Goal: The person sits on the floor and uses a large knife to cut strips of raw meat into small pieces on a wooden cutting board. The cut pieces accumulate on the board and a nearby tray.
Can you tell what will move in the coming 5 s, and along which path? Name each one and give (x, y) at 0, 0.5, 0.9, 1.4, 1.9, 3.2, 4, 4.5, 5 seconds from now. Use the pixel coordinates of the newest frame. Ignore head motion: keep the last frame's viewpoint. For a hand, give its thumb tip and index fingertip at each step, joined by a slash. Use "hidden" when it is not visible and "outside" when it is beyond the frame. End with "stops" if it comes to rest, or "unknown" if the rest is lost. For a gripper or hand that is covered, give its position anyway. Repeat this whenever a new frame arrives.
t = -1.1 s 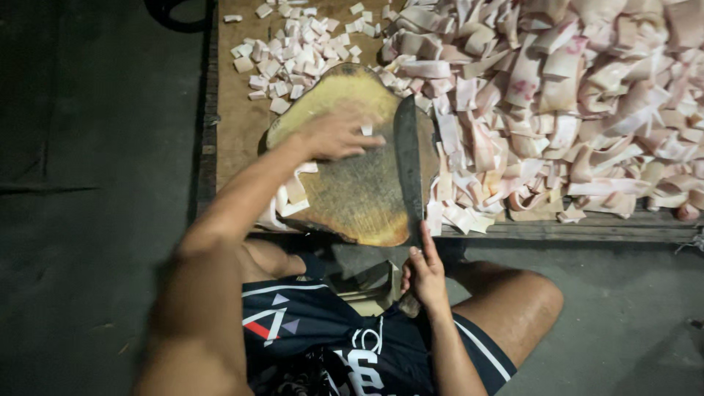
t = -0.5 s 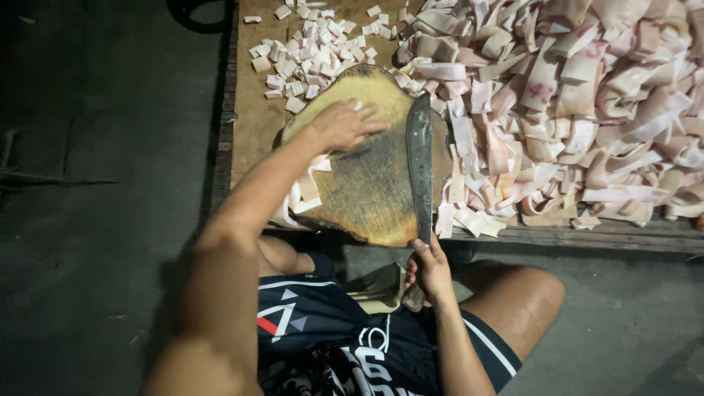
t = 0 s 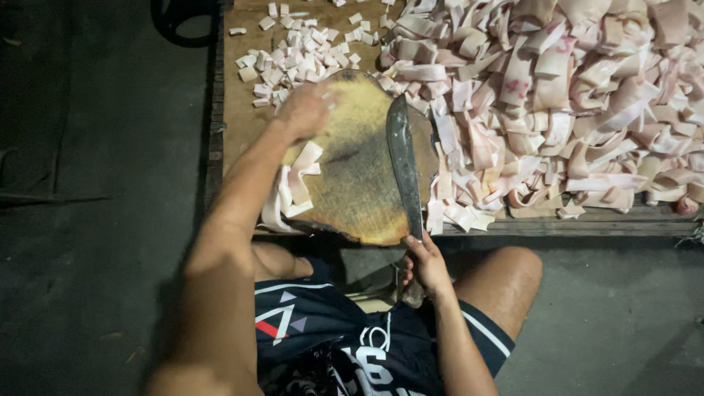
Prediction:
large dark knife: (408, 192) (407, 197) (408, 211) (413, 212) (410, 196) (397, 176) (423, 167) (395, 162) (386, 191)
pale strip of pork skin: (295, 195) (295, 195) (328, 183) (362, 195) (369, 209) (364, 215) stops
left hand: (319, 110)/(331, 98) (316, 131)/(308, 127) (333, 176)/(323, 147) (361, 201)/(370, 199) (364, 218)/(358, 207) (348, 214)/(351, 216) (351, 214)/(354, 220) (355, 214)/(360, 216) (350, 221)/(351, 215)
right hand: (408, 239)/(404, 235) (411, 242)/(407, 242) (409, 253)/(406, 252) (431, 260)/(423, 239) (414, 266)/(429, 237) (414, 267)/(420, 233) (421, 282)/(434, 250) (412, 271)/(418, 237) (399, 266)/(406, 235)

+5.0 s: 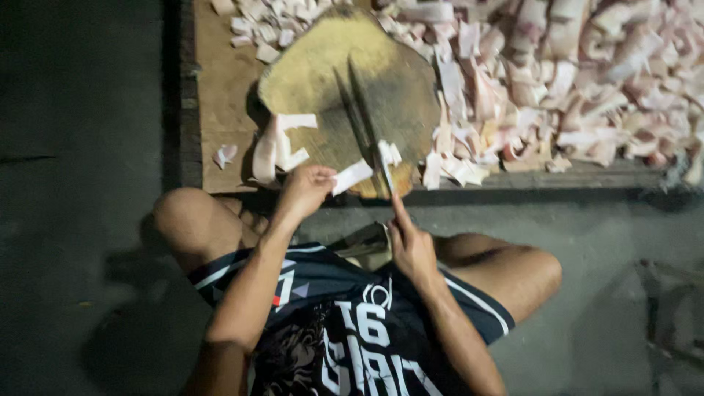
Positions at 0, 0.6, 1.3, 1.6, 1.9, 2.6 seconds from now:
large dark knife: (376, 151) (376, 159) (374, 166) (396, 121) (353, 155) (362, 153)
pale strip of pork skin: (349, 177) (354, 173) (354, 174) (351, 167) (348, 169) (371, 165)
left hand: (336, 184)/(336, 179) (340, 171)/(336, 159) (342, 168)/(332, 155) (343, 168)/(332, 157) (344, 168)/(332, 158) (315, 180)/(305, 171)
right hand: (390, 227)/(397, 196) (390, 228)/(396, 195) (389, 234)/(393, 201) (413, 239)/(423, 205) (378, 242)/(377, 207) (376, 242)/(380, 205)

